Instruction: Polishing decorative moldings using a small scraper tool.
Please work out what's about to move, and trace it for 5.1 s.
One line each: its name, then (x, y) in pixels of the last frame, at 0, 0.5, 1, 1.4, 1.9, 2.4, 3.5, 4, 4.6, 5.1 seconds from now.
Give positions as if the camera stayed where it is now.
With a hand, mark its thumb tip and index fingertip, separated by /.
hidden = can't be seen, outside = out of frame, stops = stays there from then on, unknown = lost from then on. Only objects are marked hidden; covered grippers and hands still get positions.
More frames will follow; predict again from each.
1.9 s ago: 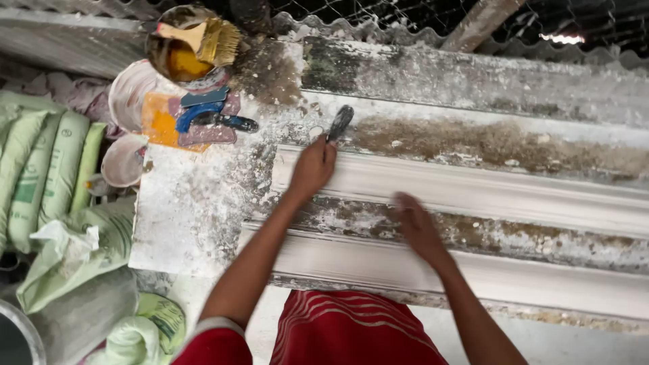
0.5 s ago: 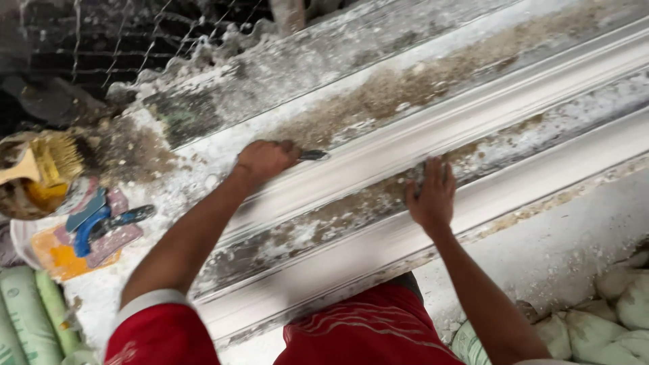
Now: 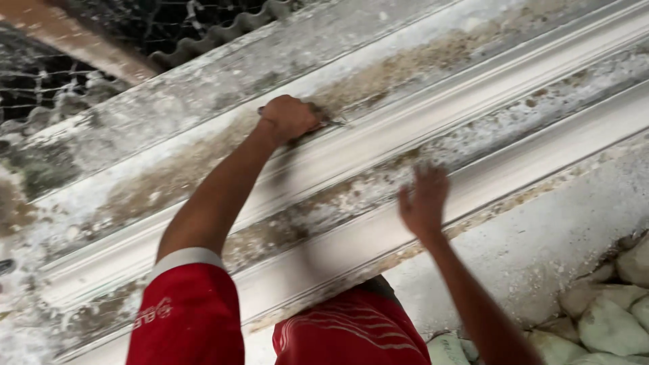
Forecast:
small metal scraper with dark handle: (316, 122) (337, 121) (498, 60) (542, 40) (624, 10) outside outside outside outside (638, 14)
left hand: (321, 125)/(315, 123) (330, 129)/(332, 119) (495, 62)/(485, 62) (535, 45)/(527, 44) (619, 15)/(606, 18) outside outside outside outside (636, 25)/(636, 8)
right hand: (402, 187)/(418, 162) (467, 144)/(474, 122) (484, 150)/(495, 123) (560, 129)/(566, 106) outside outside outside outside outside outside

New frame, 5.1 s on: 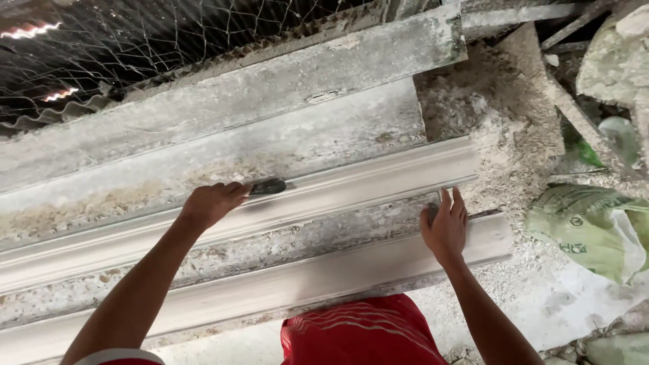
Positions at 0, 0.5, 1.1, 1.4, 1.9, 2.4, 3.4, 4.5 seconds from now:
small metal scraper with dark handle: (255, 189) (412, 147) (314, 245) (319, 262) (420, 231) (488, 213) (479, 211) (456, 170)
left hand: (243, 201)/(250, 183) (402, 152)/(405, 148) (309, 264)/(316, 258) (321, 264)/(325, 243) (391, 239)/(397, 231) (382, 157)/(370, 145) (395, 153)/(386, 134) (397, 156)/(389, 137)
right hand: (427, 207)/(445, 187) (419, 216)/(440, 195) (394, 260)/(400, 249) (348, 270)/(350, 268) (417, 254)/(428, 229) (490, 230)/(491, 212) (476, 217)/(474, 201) (462, 180)/(460, 168)

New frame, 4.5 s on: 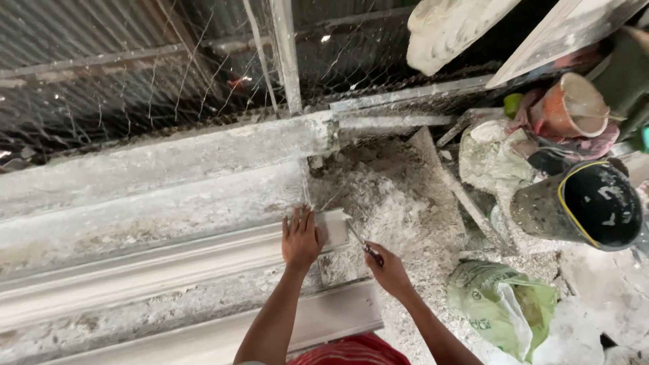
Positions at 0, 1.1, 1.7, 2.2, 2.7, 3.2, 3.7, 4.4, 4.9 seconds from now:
small metal scraper with dark handle: (363, 243) (365, 237) (366, 227) (382, 237) (364, 231) (361, 235) (373, 226) (273, 361) outside
left hand: (315, 228)/(311, 211) (317, 228)/(313, 213) (317, 226)/(313, 211) (319, 228)/(315, 214) (317, 227)/(313, 211) (318, 225)/(313, 210) (317, 228)/(312, 214) outside outside
right hand: (366, 252)/(367, 242) (364, 243)/(366, 234) (364, 233)/(366, 225) (384, 251)/(379, 246) (368, 241)/(366, 239) (368, 247)/(368, 248) (381, 247)/(379, 239) outside outside

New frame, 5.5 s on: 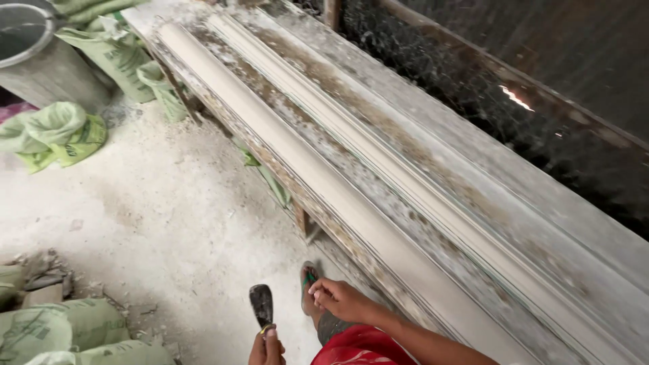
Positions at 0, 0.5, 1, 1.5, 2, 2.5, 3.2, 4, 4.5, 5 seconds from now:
small metal scraper with dark handle: (265, 318) (255, 145) (238, 21) outside outside outside outside outside outside outside
left hand: (269, 330)/(275, 328) (257, 157)/(252, 147) (240, 30)/(236, 25) (250, 11)/(245, 3) (254, 5)/outside outside (247, 1)/outside (249, 5)/(249, 2) outside/(237, 3) outside
right hand: (316, 293)/(312, 294) (284, 121)/(283, 125) (273, 35)/(274, 35) (270, 17)/(272, 9) (270, 18)/(272, 9) (272, 18)/(275, 10) (271, 17)/(275, 10) (272, 17)/(275, 10) (273, 14)/(275, 4) (267, 22)/(275, 14)

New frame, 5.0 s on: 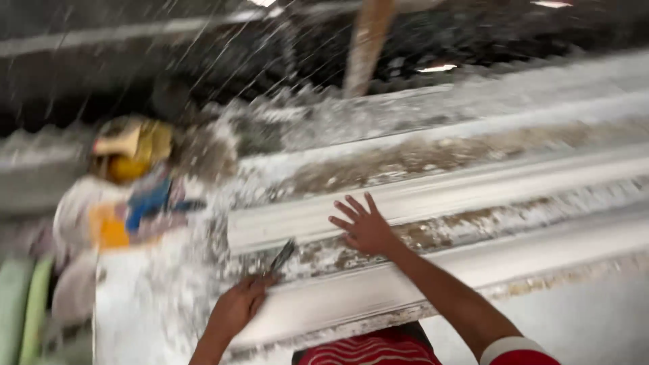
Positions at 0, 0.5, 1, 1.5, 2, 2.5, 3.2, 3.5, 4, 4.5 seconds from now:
small metal scraper with dark handle: (277, 264) (284, 236) (275, 240) (253, 240) (286, 236) (301, 234) (310, 233) (354, 225) (322, 228) (403, 215)
left hand: (263, 294)/(273, 279) (262, 256)/(271, 246) (256, 263)/(266, 253) (232, 264)/(244, 253) (272, 262)/(278, 250) (285, 254)/(295, 243) (295, 255)/(303, 245) (338, 245)/(348, 237) (307, 251)/(313, 240) (393, 234)/(396, 225)
right hand: (342, 236)/(330, 216) (370, 235)/(386, 218) (370, 237)/(383, 217) (369, 235)/(383, 216) (370, 235)/(382, 215) (370, 235)/(383, 215) (370, 235)/(383, 214) (370, 237)/(381, 216) (371, 236)/(384, 217) (460, 222)/(472, 206)

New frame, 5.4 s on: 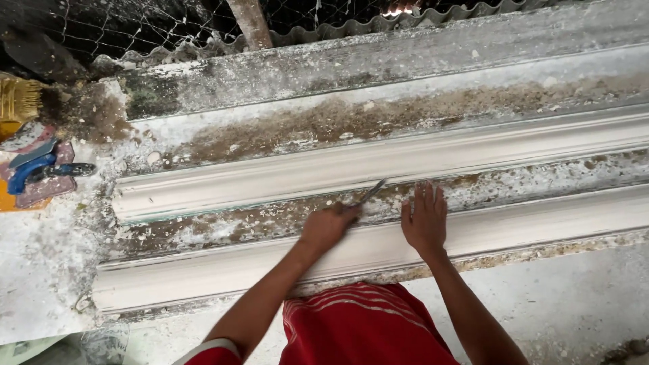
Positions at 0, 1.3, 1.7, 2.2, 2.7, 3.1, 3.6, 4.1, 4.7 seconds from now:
small metal scraper with dark handle: (367, 196) (335, 200) (383, 193) (361, 196) (393, 190) (443, 184) (393, 193) (466, 180) (439, 192)
left hand: (348, 219)/(360, 209) (318, 226)/(325, 213) (365, 219)/(377, 207) (345, 222)/(355, 210) (374, 216)/(389, 203) (423, 208)/(438, 195) (373, 216)/(390, 201) (451, 208)/(462, 191) (429, 218)/(435, 203)
right hand: (406, 203)/(419, 185) (406, 204)/(416, 187) (407, 205)/(418, 187) (402, 207)/(410, 197) (443, 195)/(455, 181) (459, 194)/(473, 181) (459, 197)/(469, 187) (497, 195)/(507, 178) (556, 186)/(569, 170)

